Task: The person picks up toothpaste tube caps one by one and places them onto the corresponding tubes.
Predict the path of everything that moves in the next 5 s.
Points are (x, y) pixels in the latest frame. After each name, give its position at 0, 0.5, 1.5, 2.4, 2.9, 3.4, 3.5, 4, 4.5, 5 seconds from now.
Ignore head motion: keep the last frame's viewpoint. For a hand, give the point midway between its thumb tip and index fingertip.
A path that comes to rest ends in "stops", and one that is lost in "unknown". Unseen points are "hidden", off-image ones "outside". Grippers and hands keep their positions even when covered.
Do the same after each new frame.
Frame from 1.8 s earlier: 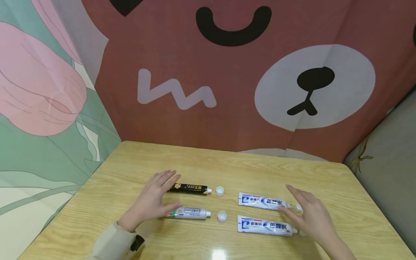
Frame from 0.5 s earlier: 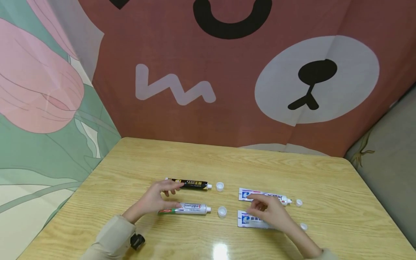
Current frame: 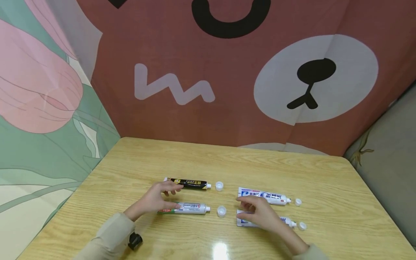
green and white toothpaste tube: (183, 208) (183, 208) (184, 208) (184, 208) (184, 207) (184, 203) (184, 203) (186, 199) (188, 197) (190, 198)
large white toothpaste cap: (222, 211) (222, 211) (222, 211) (222, 211) (224, 209) (225, 208) (225, 207) (223, 201) (220, 199) (218, 198)
left hand: (184, 197) (185, 202) (187, 207) (187, 209) (187, 209) (187, 205) (187, 205) (188, 201) (191, 200) (193, 200)
right hand: (238, 209) (228, 213) (225, 215) (223, 215) (226, 213) (226, 212) (227, 210) (224, 204) (221, 201) (217, 201)

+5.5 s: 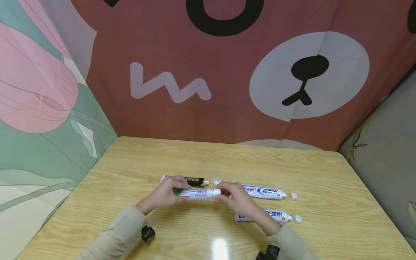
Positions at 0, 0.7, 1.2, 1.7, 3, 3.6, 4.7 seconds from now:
right hand: (216, 194) (214, 196) (218, 199) (218, 196) (221, 200) (224, 204) (221, 200)

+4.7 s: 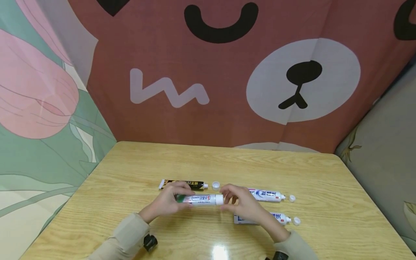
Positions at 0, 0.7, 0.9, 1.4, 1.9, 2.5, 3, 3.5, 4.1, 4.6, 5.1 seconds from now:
green and white toothpaste tube: (192, 199) (192, 200) (192, 200) (194, 201) (195, 201) (194, 198) (189, 206) (186, 210) stops
large white toothpaste cap: (220, 199) (220, 199) (220, 199) (221, 200) (222, 199) (220, 198) (213, 207) (212, 211) stops
left hand: (196, 202) (196, 203) (196, 203) (198, 203) (199, 203) (197, 201) (192, 209) (188, 201) (188, 185) stops
right hand: (220, 202) (220, 202) (220, 203) (221, 203) (222, 203) (220, 201) (214, 210) (217, 203) (218, 187) (214, 189) (222, 188)

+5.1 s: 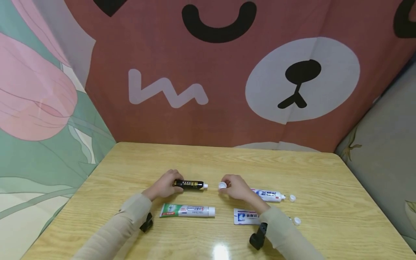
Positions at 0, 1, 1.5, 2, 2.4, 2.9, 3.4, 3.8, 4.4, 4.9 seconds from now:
black toothpaste tube: (185, 185) (188, 179) (189, 180) (190, 181) (190, 181) (191, 181) (193, 181) (193, 182) stops
left hand: (185, 186) (189, 182) (190, 183) (191, 184) (192, 185) (192, 184) (194, 184) stops

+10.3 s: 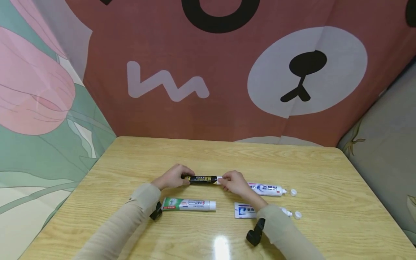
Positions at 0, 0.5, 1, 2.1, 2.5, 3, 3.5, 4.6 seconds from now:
blue and white toothpaste tube: (254, 211) (254, 211) (254, 211) (254, 211) (254, 211) (264, 215) (265, 213) (266, 210)
small white toothpaste cap: (298, 214) (298, 214) (298, 214) (298, 214) (298, 214) (298, 214) (298, 214) (299, 204)
left hand: (194, 179) (196, 177) (210, 187) (251, 200) (259, 204) (260, 209) (259, 214) (260, 210)
right hand: (220, 182) (227, 177) (244, 185) (284, 196) (297, 205) (299, 214) (297, 214) (297, 205)

